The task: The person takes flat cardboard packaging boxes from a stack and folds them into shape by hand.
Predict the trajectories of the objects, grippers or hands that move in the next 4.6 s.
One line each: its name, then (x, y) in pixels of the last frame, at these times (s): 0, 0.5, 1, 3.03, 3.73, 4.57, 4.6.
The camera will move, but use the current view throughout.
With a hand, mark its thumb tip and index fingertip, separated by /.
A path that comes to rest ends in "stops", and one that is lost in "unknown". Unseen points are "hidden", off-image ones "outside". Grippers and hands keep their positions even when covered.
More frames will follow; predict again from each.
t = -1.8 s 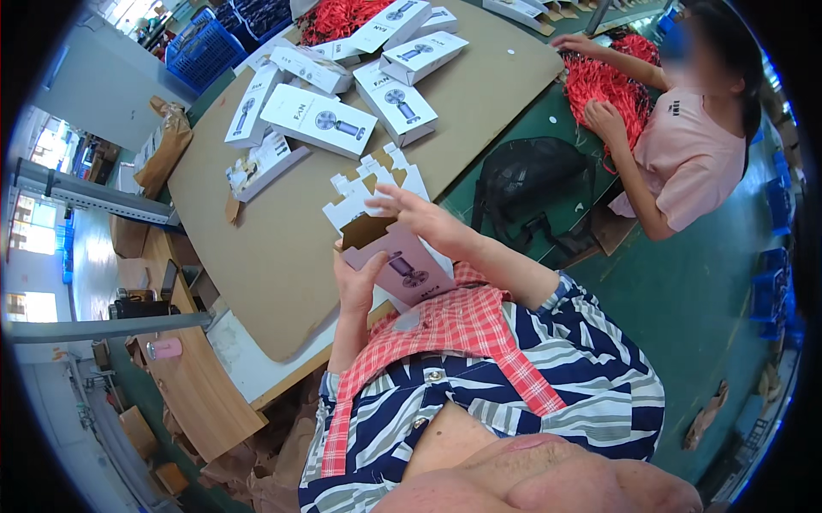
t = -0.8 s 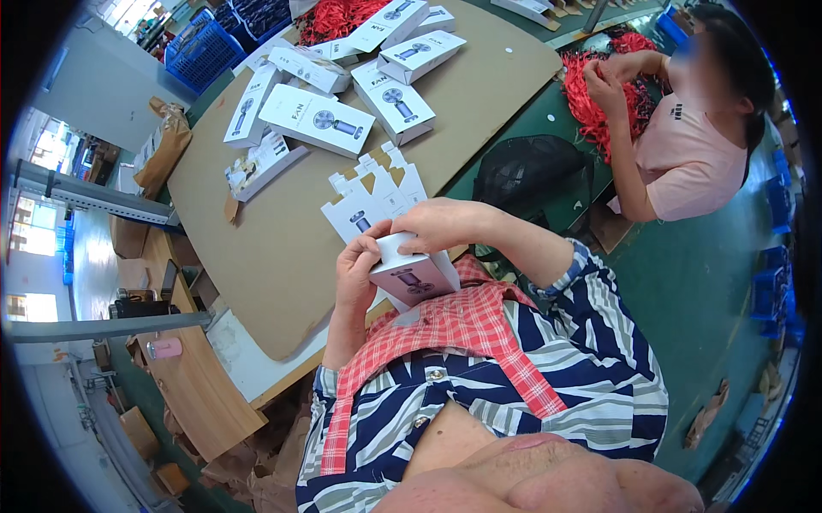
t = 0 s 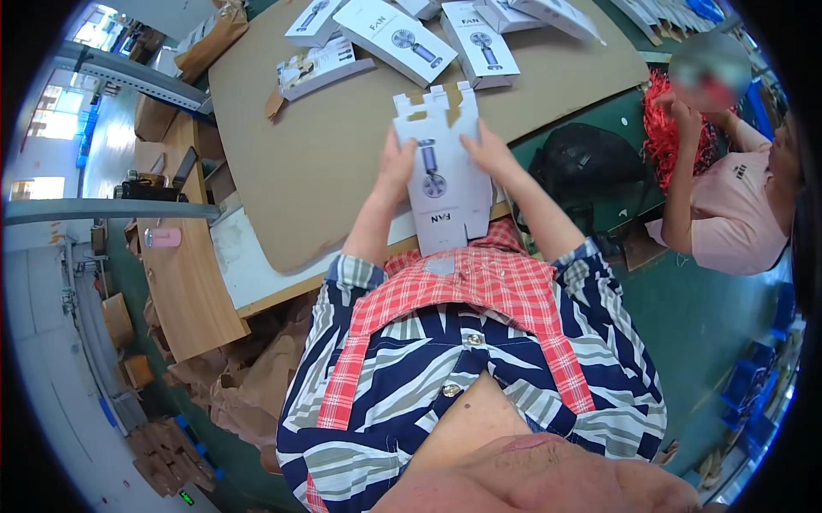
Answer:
white cardboard fan box: (443, 177) (440, 199) (441, 201) (474, 141) hidden hidden hidden
white cardboard fan box: hidden (435, 124) (435, 124) (435, 124) (486, 172) (482, 202) (481, 203)
left hand: (416, 140)/(407, 129) (430, 201)/(426, 165) (417, 181)/(414, 157) (355, 151)/(355, 138) (419, 175)/(393, 141) (398, 181)/(400, 152) (400, 179)/(403, 150)
right hand: (459, 137)/(474, 120) (466, 160)/(457, 122) (452, 166)/(441, 141) (515, 129)/(508, 105) (469, 145)/(477, 112) (447, 170)/(426, 153) (447, 173)/(424, 159)

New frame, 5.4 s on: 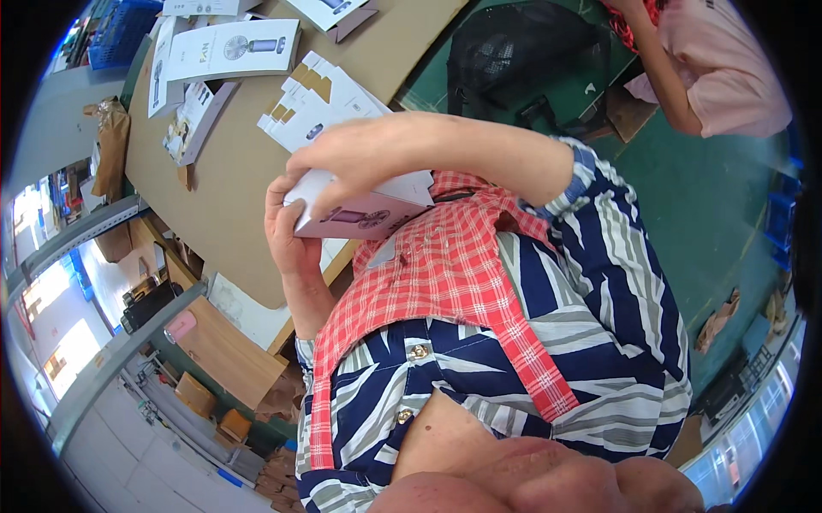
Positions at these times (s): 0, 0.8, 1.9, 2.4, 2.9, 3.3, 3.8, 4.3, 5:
white cardboard fan box: (321, 113) (353, 162) (360, 203) (364, 207) (358, 199) outside stops
white cardboard fan box: hidden hidden (334, 112) (334, 112) (334, 112) (334, 112) (347, 159) (343, 207) (359, 205)
left hand: (294, 202)/(293, 181) (301, 147)/(273, 140) (299, 210)/(282, 178) (308, 204)/(303, 201) (306, 194)/(301, 174) (255, 195)/(246, 180) (293, 160)/(259, 150) (327, 195)/(289, 168) (304, 195)/(296, 168)
right hand: (335, 203)/(302, 186) (331, 114)/(343, 68) (322, 174)/(300, 155) (328, 178)/(311, 179) (350, 203)/(310, 176) (341, 54)/(351, 26) (335, 109)/(340, 71) (323, 149)/(292, 124) (325, 163)/(293, 160)

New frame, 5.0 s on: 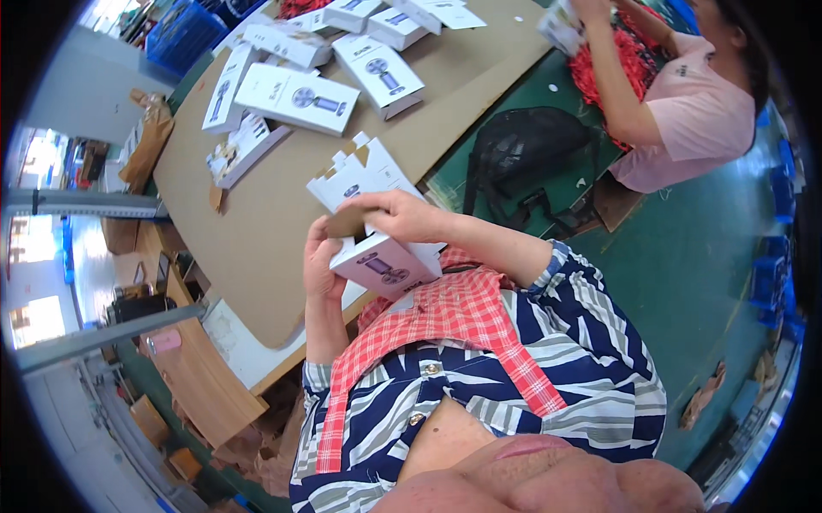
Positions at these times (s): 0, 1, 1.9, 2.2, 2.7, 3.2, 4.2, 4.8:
white cardboard fan box: (385, 259) (362, 36) (332, 2) (332, 2) (332, 2) hidden hidden hidden
white cardboard fan box: (366, 180) (366, 180) (377, 263) (391, 259) (388, 259) (407, 268) (365, 184) outside
white cardboard fan box: hidden hidden (376, 182) (376, 182) (376, 182) (376, 182) (376, 182) (375, 226)
left hand: (337, 242)/(335, 217) (302, 216)/(294, 204) (355, 269)/(336, 216) (332, 246)/(322, 223) (324, 248)/(319, 212) (335, 254)/(334, 245) (279, 239)/(277, 222) (318, 199)/(303, 191)
right hand: (368, 216)/(343, 207) (393, 137)/(399, 120) (387, 239)/(348, 199) (355, 221)/(344, 191) (362, 221)/(342, 203) (365, 244)/(346, 236) (369, 152)/(366, 123) (357, 185)/(371, 158)

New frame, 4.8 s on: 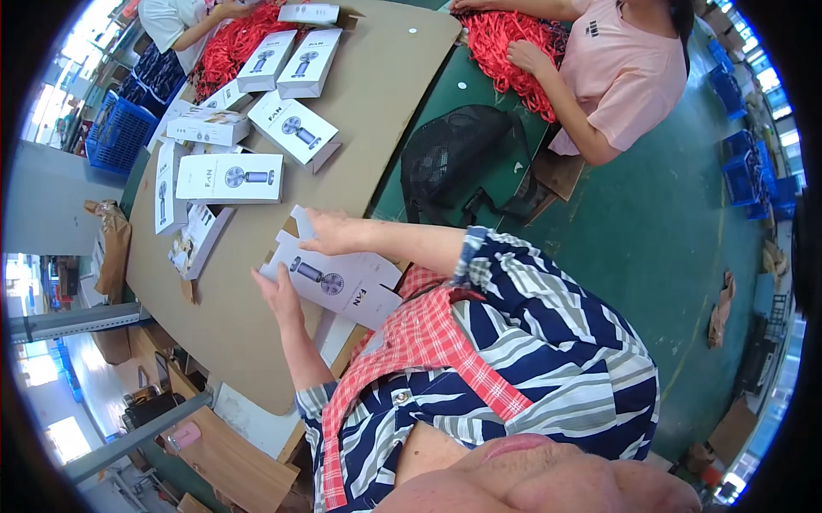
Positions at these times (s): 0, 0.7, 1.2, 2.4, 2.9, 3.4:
white cardboard fan box: (334, 276) (346, 307) (345, 308) (350, 307) (286, 69) (326, 52)
left hand: (276, 266)/(261, 262) (296, 302)/(281, 286) (288, 313)/(283, 280) (284, 304)/(289, 281) (297, 307)/(285, 294) (349, 295)/(348, 283)
right hand: (305, 243)/(312, 213) (316, 287)/(289, 263) (325, 282)/(303, 275) (336, 315)/(308, 297) (436, 178)/(431, 158) (514, 193)/(511, 188)

